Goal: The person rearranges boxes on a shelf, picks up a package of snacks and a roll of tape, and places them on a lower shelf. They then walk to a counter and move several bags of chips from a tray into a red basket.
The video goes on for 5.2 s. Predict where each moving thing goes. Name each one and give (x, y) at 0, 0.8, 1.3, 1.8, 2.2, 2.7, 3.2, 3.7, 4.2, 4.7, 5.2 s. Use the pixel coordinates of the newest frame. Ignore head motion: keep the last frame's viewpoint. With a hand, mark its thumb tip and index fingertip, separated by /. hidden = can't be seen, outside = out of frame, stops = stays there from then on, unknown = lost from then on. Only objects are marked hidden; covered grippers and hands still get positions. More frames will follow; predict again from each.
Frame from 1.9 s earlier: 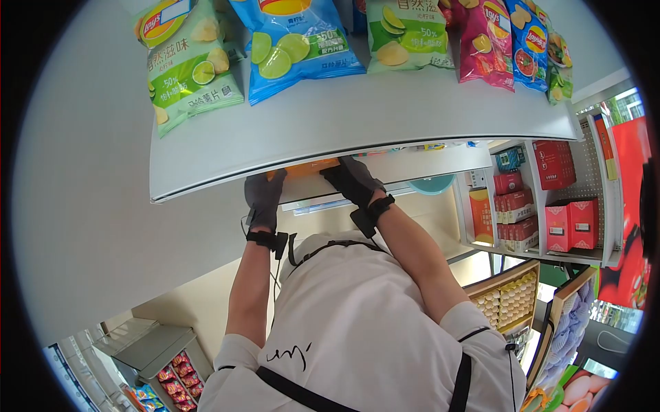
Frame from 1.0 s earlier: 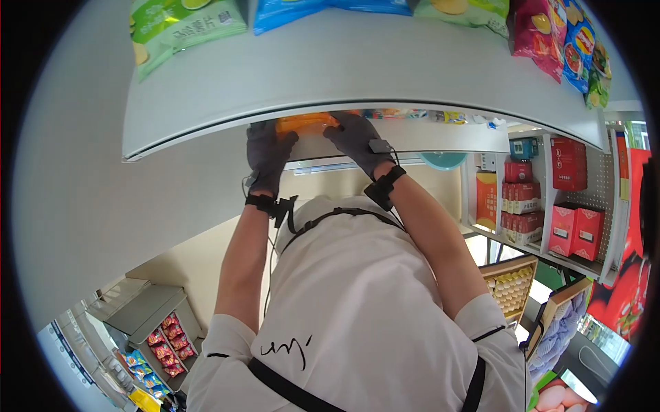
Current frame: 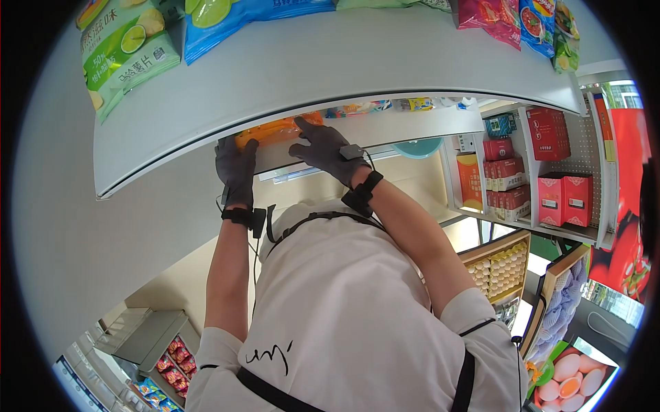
left hand: (256, 143)/(235, 126) (251, 143)/(241, 135) (247, 143)/(242, 136) (244, 143)/(241, 136) (243, 138)/(243, 142) (235, 147)/(228, 139) (277, 177)/(268, 161) (280, 223)/(280, 210) (281, 256)/(286, 244) (324, 306)/(331, 298) (334, 376)/(340, 371)
right hand: (295, 151)/(302, 120) (298, 147)/(304, 121) (299, 144)/(304, 122) (326, 134)/(322, 135) (361, 108)/(350, 115) (357, 119)/(349, 123) (378, 162)/(368, 168) (366, 230)/(356, 232) (359, 300)/(354, 295) (343, 368)/(338, 362) (308, 403)/(307, 396)

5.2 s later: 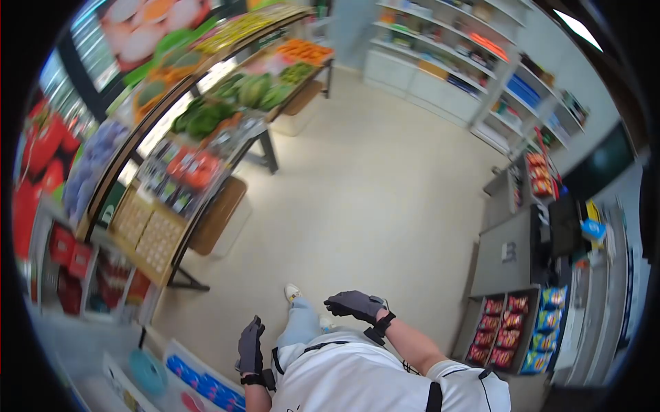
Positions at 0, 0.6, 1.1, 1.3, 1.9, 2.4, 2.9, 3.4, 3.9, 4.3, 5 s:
left hand: (256, 327)/(256, 318) (296, 200)/(299, 198) (360, 163)/(361, 165) (382, 150)/(383, 152) (428, 136)/(427, 139) (482, 127)/(481, 131) (519, 152)/(518, 153) (543, 172)/(544, 166) (540, 177)/(539, 176) (535, 180)/(535, 180) (539, 174)/(538, 178)
right hand: (331, 300)/(328, 304) (379, 222)/(373, 227) (421, 214)/(414, 218) (436, 197)/(429, 201) (475, 178)/(469, 180) (508, 168)/(502, 170) (526, 175)/(526, 183) (543, 187)/(544, 197) (541, 189)/(541, 194) (542, 194)/(542, 198) (544, 183)/(543, 185)

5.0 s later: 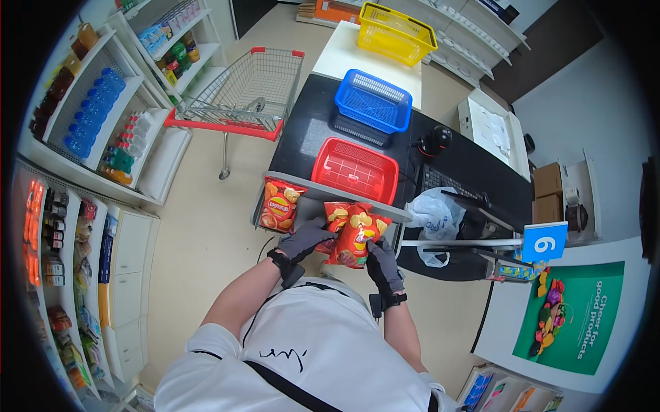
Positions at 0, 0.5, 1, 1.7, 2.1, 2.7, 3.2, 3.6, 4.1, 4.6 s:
red Lay's chip bag: (336, 224) (335, 241) (376, 284) (448, 325) (468, 314) (450, 310) (394, 275) (369, 177) (360, 162) (360, 162)
red Lay's chip bag: (359, 236) (352, 254) (380, 281) (450, 313) (468, 304) (445, 310) (389, 287) (382, 165) (377, 175) (377, 175)
blue Lay's chip bag: (518, 263) (518, 263) (518, 263) (518, 263) (518, 263) (517, 261) (521, 269) (535, 314) (456, 307) (377, 237)
left hand: (336, 234)/(333, 225) (341, 262)/(347, 247) (377, 297)/(382, 284) (457, 323)/(455, 318) (477, 313)/(475, 306) (460, 323)/(454, 313) (412, 305)/(404, 291) (398, 178)/(391, 171) (375, 189)/(368, 171) (375, 262)/(373, 239)
right hand: (370, 240)/(367, 234) (360, 259)/(360, 257) (400, 304)/(400, 295) (481, 344)/(483, 333) (516, 296)/(516, 291) (514, 262)/(516, 256) (522, 270)/(523, 265) (532, 320)/(531, 316) (455, 307)/(457, 297) (386, 258)/(388, 246)

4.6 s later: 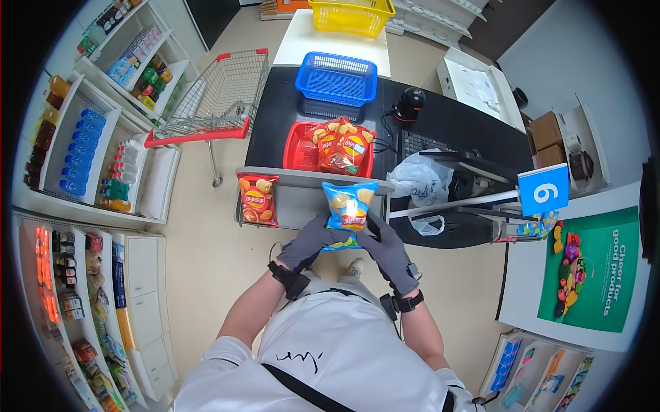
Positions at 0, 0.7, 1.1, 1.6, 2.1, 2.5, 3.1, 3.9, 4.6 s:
blue Lay's chip bag: (349, 212) (367, 199) stops
left hand: (350, 239)/(347, 215) (355, 215)/(353, 199) (350, 219)/(348, 207) (364, 217)/(360, 200) (364, 214)/(361, 200) (360, 218)/(359, 204) (361, 216)/(358, 200) (370, 267)/(376, 256) (496, 291)/(497, 280)
right hand: (360, 233)/(363, 220) (362, 216)/(369, 201) (367, 220)/(373, 204) (372, 218)/(378, 197) (369, 217)/(375, 197) (372, 216)/(378, 202) (374, 215)/(382, 197) (401, 275)/(409, 261) (484, 313)/(482, 305)

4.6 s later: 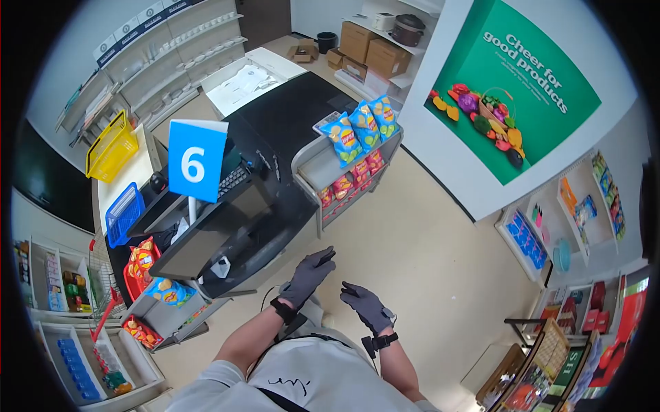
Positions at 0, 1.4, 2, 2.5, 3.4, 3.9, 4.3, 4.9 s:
blue Lay's chip bag: (342, 139) (339, 138) (286, 271) (236, 339) (153, 317) (147, 310) (150, 308) (153, 308)
left hand: (332, 264)/(331, 248) (348, 146)/(336, 145) (303, 286)/(283, 282) (245, 356)/(233, 348) (158, 330)/(152, 320) (152, 323)/(147, 312) (155, 321)/(151, 311) (156, 321)/(153, 311)
right hand: (342, 296)/(345, 283) (358, 141)/(349, 128) (303, 277)/(288, 270) (245, 344)/(237, 337) (154, 328)/(156, 318) (149, 322)/(152, 306) (159, 332)/(163, 316) (161, 329)/(165, 313)

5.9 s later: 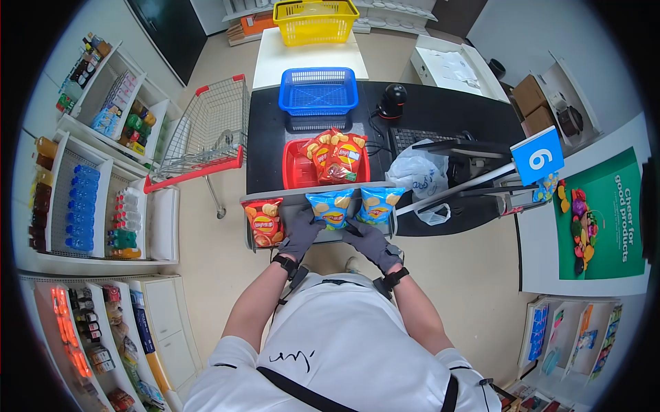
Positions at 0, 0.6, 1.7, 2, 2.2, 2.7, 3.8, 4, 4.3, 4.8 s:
blue Lay's chip bag: (543, 187) (543, 187) (543, 187) (543, 187) (543, 187) (543, 187) (543, 182) (545, 183) (548, 190) (540, 212)
left hand: (324, 225)/(322, 211) (321, 225)/(320, 212) (343, 262)/(339, 245) (434, 296)/(434, 284) (479, 303)/(481, 294) (530, 267)/(529, 258) (553, 192)/(545, 185) (555, 191)/(548, 185) (560, 196)/(554, 189) (551, 223)/(543, 215)
right hand: (345, 236)/(347, 220) (341, 241)/(342, 230) (371, 279)/(372, 266) (439, 305)/(439, 293) (476, 315)/(476, 305) (516, 299)/(514, 294) (552, 200)/(551, 188) (553, 201)/(549, 189) (555, 205)/(553, 190) (554, 226)/(548, 210)

